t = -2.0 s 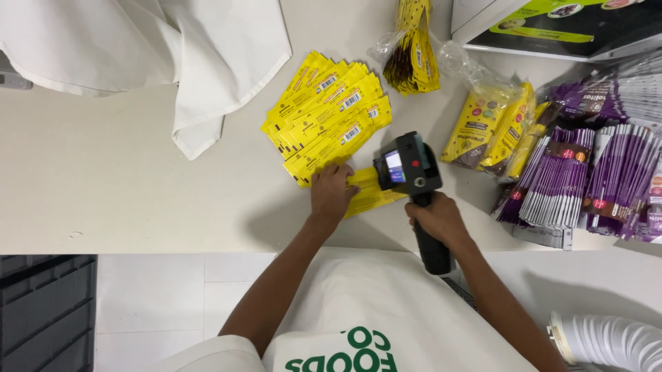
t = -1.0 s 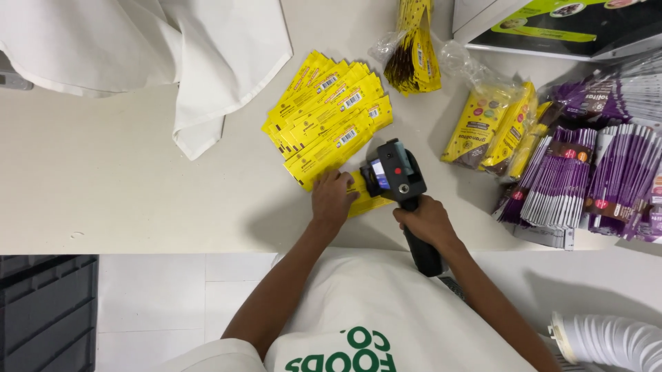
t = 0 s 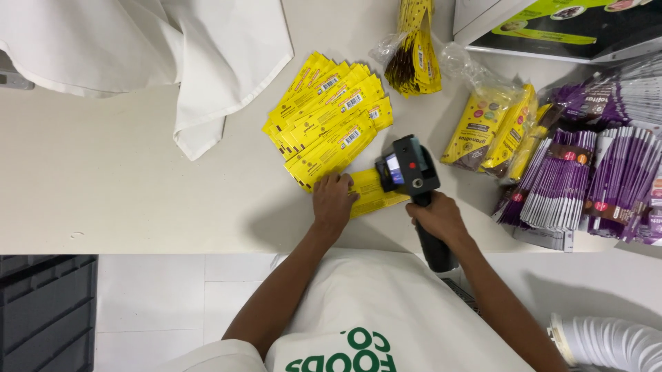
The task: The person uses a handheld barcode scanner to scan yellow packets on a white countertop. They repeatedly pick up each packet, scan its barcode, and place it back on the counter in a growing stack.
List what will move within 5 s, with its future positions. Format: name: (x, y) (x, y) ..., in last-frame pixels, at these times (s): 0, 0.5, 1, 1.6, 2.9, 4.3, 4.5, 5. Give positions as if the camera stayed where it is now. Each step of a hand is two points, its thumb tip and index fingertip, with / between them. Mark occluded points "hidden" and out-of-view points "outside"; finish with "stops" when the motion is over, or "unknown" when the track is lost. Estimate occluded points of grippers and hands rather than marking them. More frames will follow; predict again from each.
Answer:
black handheld barcode scanner: (414, 181) (452, 180) (410, 184) (406, 189) (457, 176) (441, 179) (436, 179) (426, 178)
flat yellow packet: (333, 151) (354, 165) (368, 194) hidden hidden hidden hidden hidden
flat yellow packet: hidden hidden hidden hidden hidden (341, 153) (342, 149) (373, 191)
left hand: (357, 196)/(351, 187) (334, 174)/(329, 168) (356, 192)/(351, 185) (358, 194)/(351, 185) (356, 193)/(352, 184) (354, 190)/(350, 182) (332, 174)/(324, 158) (356, 190)/(353, 184)
right hand: (407, 210)/(417, 215) (432, 200)/(445, 216) (403, 212)/(413, 217) (401, 217)/(409, 222) (438, 203)/(449, 213) (427, 206)/(436, 215) (422, 206)/(431, 219) (416, 206)/(426, 213)

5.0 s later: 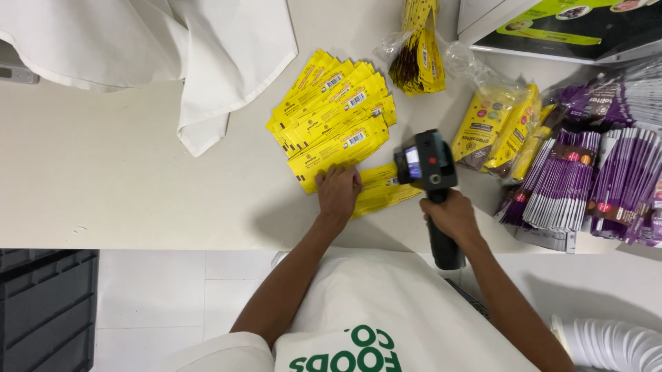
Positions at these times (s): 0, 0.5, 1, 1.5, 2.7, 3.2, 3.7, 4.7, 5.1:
black handheld barcode scanner: (430, 177) (404, 189) (448, 182) (419, 181) (421, 185) (446, 181) (407, 190) (450, 179) (408, 186)
flat yellow packet: (337, 153) (337, 153) (359, 165) (374, 192) hidden hidden hidden hidden hidden
flat yellow packet: hidden hidden hidden hidden (342, 154) (377, 188) (371, 196) hidden hidden
flat yellow packet: hidden hidden hidden hidden hidden hidden (336, 159) (379, 188) (376, 194)
left hand: (360, 188)/(356, 183) (363, 197)/(356, 188) (334, 174)/(328, 172) (362, 191)/(355, 183) (352, 183)/(343, 170) (354, 188)/(349, 188) (362, 196)/(356, 189) (356, 182)/(353, 184) (366, 192)/(358, 179)
right hand: (419, 205)/(429, 212) (401, 216)/(409, 223) (430, 206)/(439, 219) (409, 208)/(419, 214) (413, 212)/(423, 223) (429, 205)/(439, 218) (404, 217)/(413, 224) (431, 206)/(443, 215) (404, 214)/(413, 220)

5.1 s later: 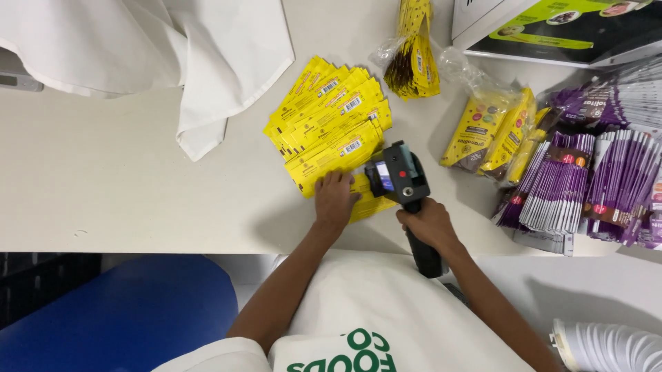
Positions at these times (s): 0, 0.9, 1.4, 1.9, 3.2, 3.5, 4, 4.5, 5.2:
black handheld barcode scanner: (402, 189) (426, 186) (434, 184) (398, 193) (445, 182) (466, 180) (402, 194) (451, 186) (449, 184)
flat yellow packet: (333, 159) (344, 155) (377, 192) (367, 203) hidden hidden hidden hidden hidden
flat yellow packet: hidden hidden hidden hidden hidden (338, 161) (338, 161) (354, 166) hidden
flat yellow packet: hidden hidden hidden hidden hidden hidden hidden (345, 152) (369, 186)
left hand: (362, 195)/(354, 183) (336, 175)/(330, 164) (355, 193)/(351, 193) (363, 200)/(356, 192) (359, 199)/(354, 190) (359, 196)/(356, 193) (360, 198)/(353, 189) (335, 177)/(328, 170) (349, 186)/(346, 180)
right hand: (399, 216)/(408, 223) (415, 212)/(425, 223) (422, 211)/(432, 219) (397, 221)/(406, 228) (432, 210)/(441, 219) (443, 203)/(455, 213) (401, 221)/(409, 226) (431, 209)/(442, 223) (430, 210)/(441, 219)

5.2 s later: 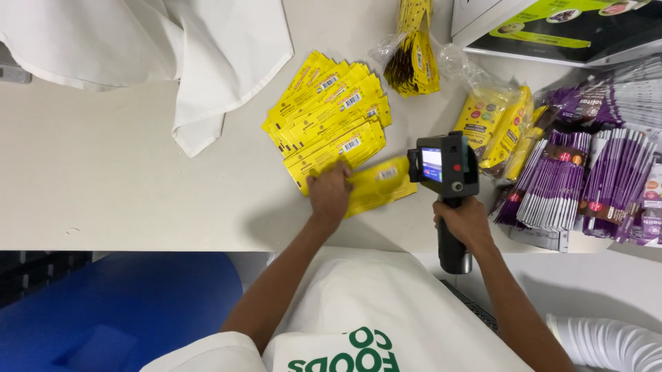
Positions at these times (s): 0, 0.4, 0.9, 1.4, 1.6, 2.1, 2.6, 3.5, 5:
black handheld barcode scanner: (448, 182) (400, 187) (452, 179) (461, 187) (460, 187) (462, 186) (459, 185) (460, 189) (446, 182)
flat yellow packet: hidden (343, 157) (343, 157) (343, 157) (343, 157) (343, 157) (343, 157) (367, 168) hidden
left hand: (348, 184)/(344, 177) (362, 189)/(358, 180) (359, 190)/(355, 180) (357, 183)/(356, 185) (356, 184)/(355, 184) (356, 193)/(351, 184) (356, 195)/(350, 185) (345, 169)/(344, 165) (341, 179)/(338, 173)
right hand: (429, 207)/(440, 217) (396, 214)/(405, 220) (435, 207)/(443, 214) (438, 213)/(446, 221) (438, 212)/(446, 221) (436, 211)/(447, 217) (437, 211)/(446, 219) (437, 215)/(447, 220) (428, 207)/(435, 219)

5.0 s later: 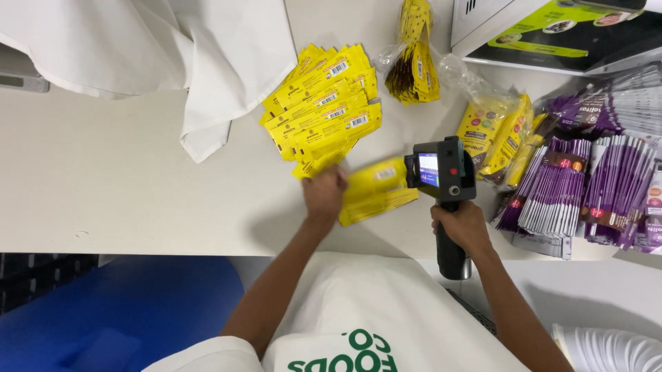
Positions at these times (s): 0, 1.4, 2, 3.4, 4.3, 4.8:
black handheld barcode scanner: (446, 186) (403, 193) (400, 191) (419, 183) (404, 192) (422, 190)
left hand: (343, 184)/(340, 177) (359, 202)/(353, 195) (361, 197)/(357, 184) (358, 197)/(352, 187) (358, 203)/(352, 195) (344, 186)/(337, 174)
right hand: (428, 210)/(435, 222) (402, 220)/(410, 226) (399, 220)/(407, 223) (410, 211)/(419, 214) (401, 220)/(410, 224) (413, 220)/(422, 231)

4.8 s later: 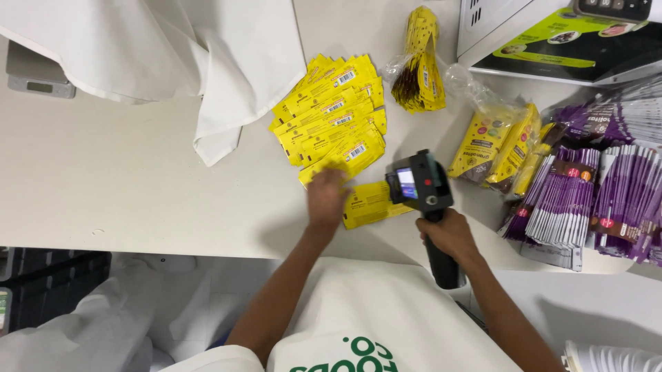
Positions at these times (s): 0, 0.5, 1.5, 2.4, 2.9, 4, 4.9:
black handheld barcode scanner: (425, 195) (440, 190) (439, 191) (449, 189) (460, 193) (423, 192) (430, 191)
left hand: (349, 190)/(342, 178) (361, 207)/(357, 199) (361, 199)/(357, 196) (360, 201)/(356, 191) (359, 201)/(355, 191) (362, 200)/(358, 194) (361, 205)/(357, 198)
right hand: (416, 225)/(425, 236) (428, 219)/(436, 225) (425, 218)/(434, 226) (434, 216)/(441, 224) (440, 220)/(450, 228) (413, 220)/(422, 225) (424, 218)/(433, 226)

